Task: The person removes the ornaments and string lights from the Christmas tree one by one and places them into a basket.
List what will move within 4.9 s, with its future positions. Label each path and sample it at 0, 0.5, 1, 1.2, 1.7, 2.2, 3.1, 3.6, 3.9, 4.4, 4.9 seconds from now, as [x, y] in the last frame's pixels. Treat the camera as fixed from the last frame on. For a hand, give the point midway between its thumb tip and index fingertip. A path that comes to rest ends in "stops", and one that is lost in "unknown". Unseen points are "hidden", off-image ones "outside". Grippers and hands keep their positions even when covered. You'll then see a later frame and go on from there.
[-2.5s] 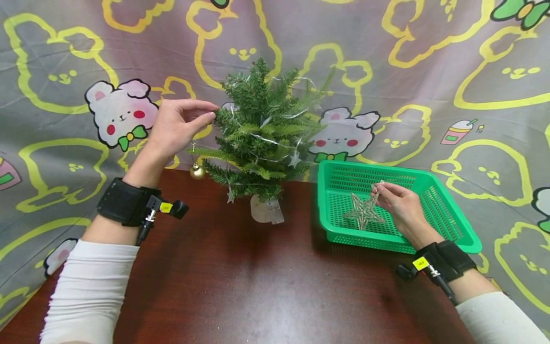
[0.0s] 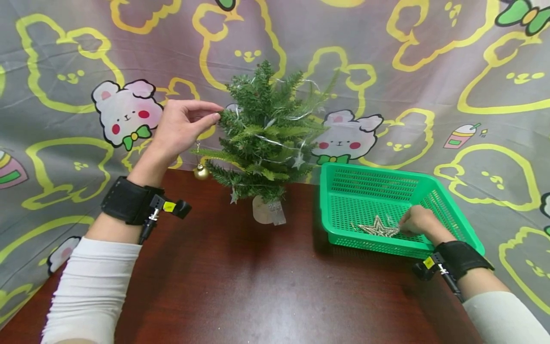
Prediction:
gold ball ornament: [201, 172] [201, 172] [201, 172] [201, 172] [201, 172] [201, 172] [201, 172] [201, 172] [201, 172] [201, 172] [222, 192]
left hand: [220, 112] [220, 112] [220, 113] [220, 114] [221, 114] [222, 115] [227, 121] stops
right hand: [405, 232] [403, 234] [403, 230] [402, 222] [379, 205] [348, 199] [287, 201] [248, 192] [239, 187] [224, 187] [219, 185]

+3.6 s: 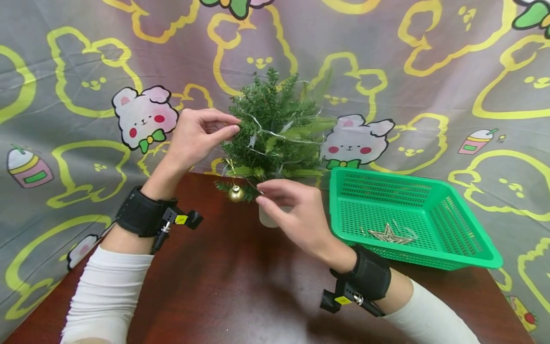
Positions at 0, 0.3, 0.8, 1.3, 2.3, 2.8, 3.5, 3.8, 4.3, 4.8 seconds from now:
right hand: [257, 194] [248, 189] [234, 189] [230, 187] [233, 185] [233, 185] [236, 178] [237, 176] [234, 175] [228, 174]

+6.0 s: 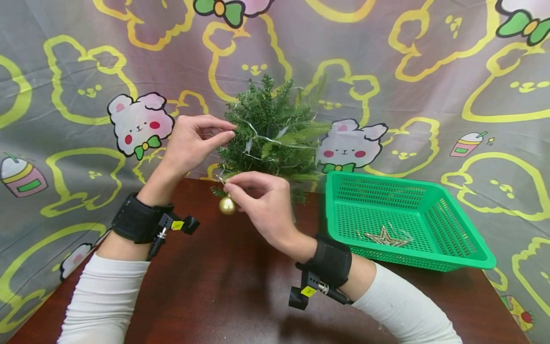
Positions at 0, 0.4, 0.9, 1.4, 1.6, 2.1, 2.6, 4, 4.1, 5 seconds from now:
gold ball ornament: [227, 205] [231, 208] [244, 210] [269, 212] [288, 211] [330, 205] [350, 206] [378, 217] [378, 218] [380, 231]
right hand: [224, 184] [228, 188] [243, 189] [269, 192] [289, 190] [333, 186] [353, 190] [379, 206] [378, 207] [375, 222]

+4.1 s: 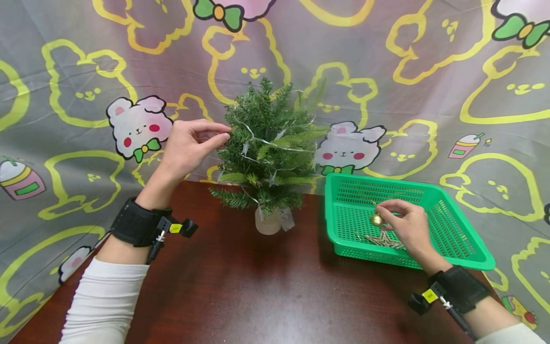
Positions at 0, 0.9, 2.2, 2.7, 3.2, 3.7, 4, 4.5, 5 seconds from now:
gold ball ornament: [376, 220] [378, 233] [367, 240] stops
right hand: [377, 209] [374, 223] [373, 238] [370, 229] [349, 197] [316, 142] [283, 131] [268, 134] [275, 138]

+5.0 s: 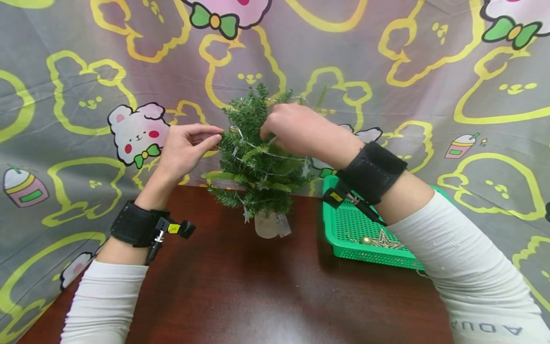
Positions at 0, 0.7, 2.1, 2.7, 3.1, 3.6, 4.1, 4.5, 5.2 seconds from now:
right hand: [270, 141] [283, 134] [281, 125] [299, 102] [305, 92] [325, 82] [338, 96] [325, 115] [324, 112]

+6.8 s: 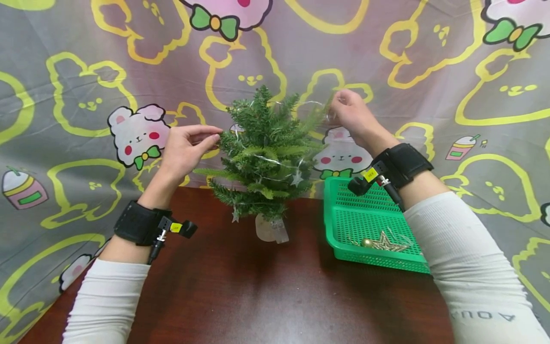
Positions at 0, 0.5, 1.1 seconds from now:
right hand: [331, 105] [315, 94] [314, 77]

